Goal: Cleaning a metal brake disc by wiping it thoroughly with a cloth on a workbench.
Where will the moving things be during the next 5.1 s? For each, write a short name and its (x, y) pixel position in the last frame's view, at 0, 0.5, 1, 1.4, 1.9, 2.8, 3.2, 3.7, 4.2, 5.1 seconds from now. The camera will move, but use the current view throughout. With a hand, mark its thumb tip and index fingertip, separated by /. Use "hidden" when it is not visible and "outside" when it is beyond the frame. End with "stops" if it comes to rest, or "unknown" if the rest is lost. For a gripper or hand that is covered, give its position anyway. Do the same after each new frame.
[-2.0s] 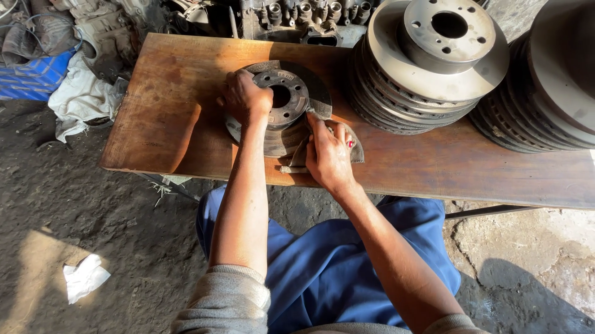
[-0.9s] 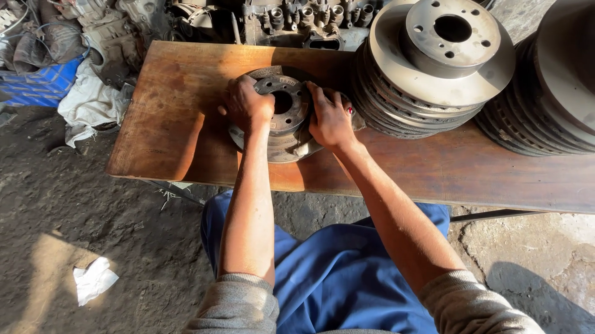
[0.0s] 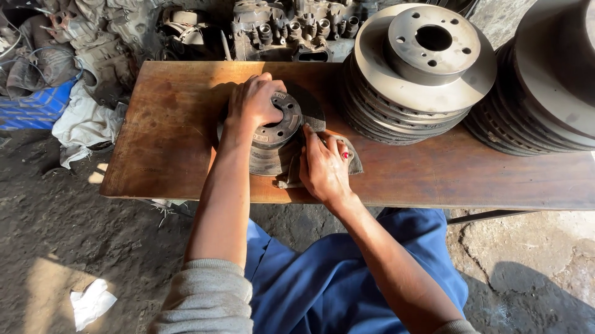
dark worn metal brake disc: (272, 126) (271, 127) (271, 128) (273, 127) (274, 126) (273, 128) (273, 127) (275, 127) (274, 131) (272, 139)
dirty grey cloth rag: (325, 158) (329, 138) (328, 140) (328, 152) (329, 157) (329, 140) (333, 149) (337, 165) (347, 169) (339, 171)
left hand: (272, 110)/(282, 99) (272, 106)/(270, 100) (273, 104)/(261, 100) (272, 103)/(262, 99) (276, 105)/(262, 99) (279, 108)/(264, 96) (272, 107)/(264, 99) (272, 107)/(264, 96) (288, 104)/(309, 96) (269, 110)/(274, 103)
right hand: (303, 153)/(306, 128) (311, 121)/(306, 95) (309, 126)/(305, 108) (311, 147)/(306, 131) (308, 155)/(305, 136) (317, 123)/(306, 112) (323, 141)/(309, 128) (330, 170)/(309, 153) (369, 154)/(365, 139) (348, 156)/(352, 141)

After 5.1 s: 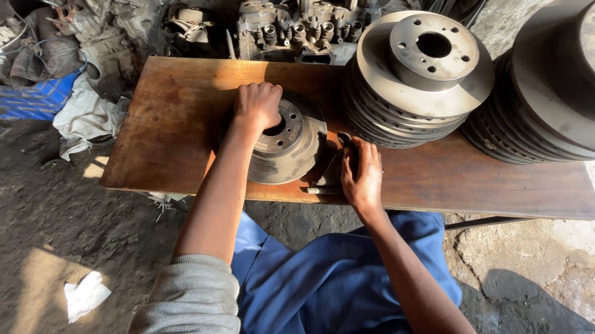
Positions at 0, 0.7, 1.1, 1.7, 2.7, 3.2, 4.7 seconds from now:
dirty grey cloth rag: (337, 169) (330, 151) (324, 140) (327, 157) (324, 151) (328, 162) (325, 156)
right hand: (346, 154)/(351, 139) (319, 122)/(319, 108) (302, 111)/(298, 100) (309, 145)/(301, 134) (303, 130)/(294, 109) (309, 153)/(297, 143) (306, 141)/(300, 121)

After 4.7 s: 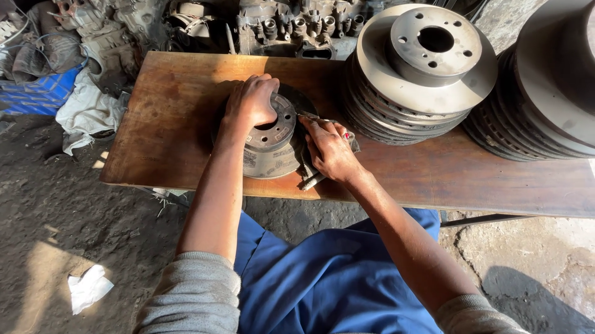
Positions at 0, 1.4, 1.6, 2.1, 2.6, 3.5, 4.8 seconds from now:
dirty grey cloth rag: (325, 153) (328, 148) (327, 148) (328, 156) (330, 169) (331, 183) (317, 139)
left hand: (263, 108)/(273, 99) (265, 107)/(274, 96) (263, 107)/(273, 95) (264, 107)/(274, 96) (263, 107)/(272, 97) (260, 105)/(269, 103) (259, 105)/(258, 92)
right hand: (306, 137)/(300, 117) (310, 118)/(299, 103) (308, 120)/(296, 100) (305, 146)/(298, 128) (307, 163)/(293, 145) (309, 193)/(296, 173) (305, 102)/(297, 88)

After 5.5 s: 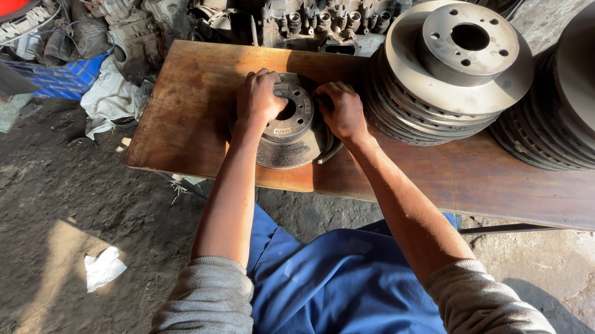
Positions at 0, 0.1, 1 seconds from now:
right hand: (318, 101)/(314, 90) (318, 107)/(311, 89) (322, 127)/(318, 110)

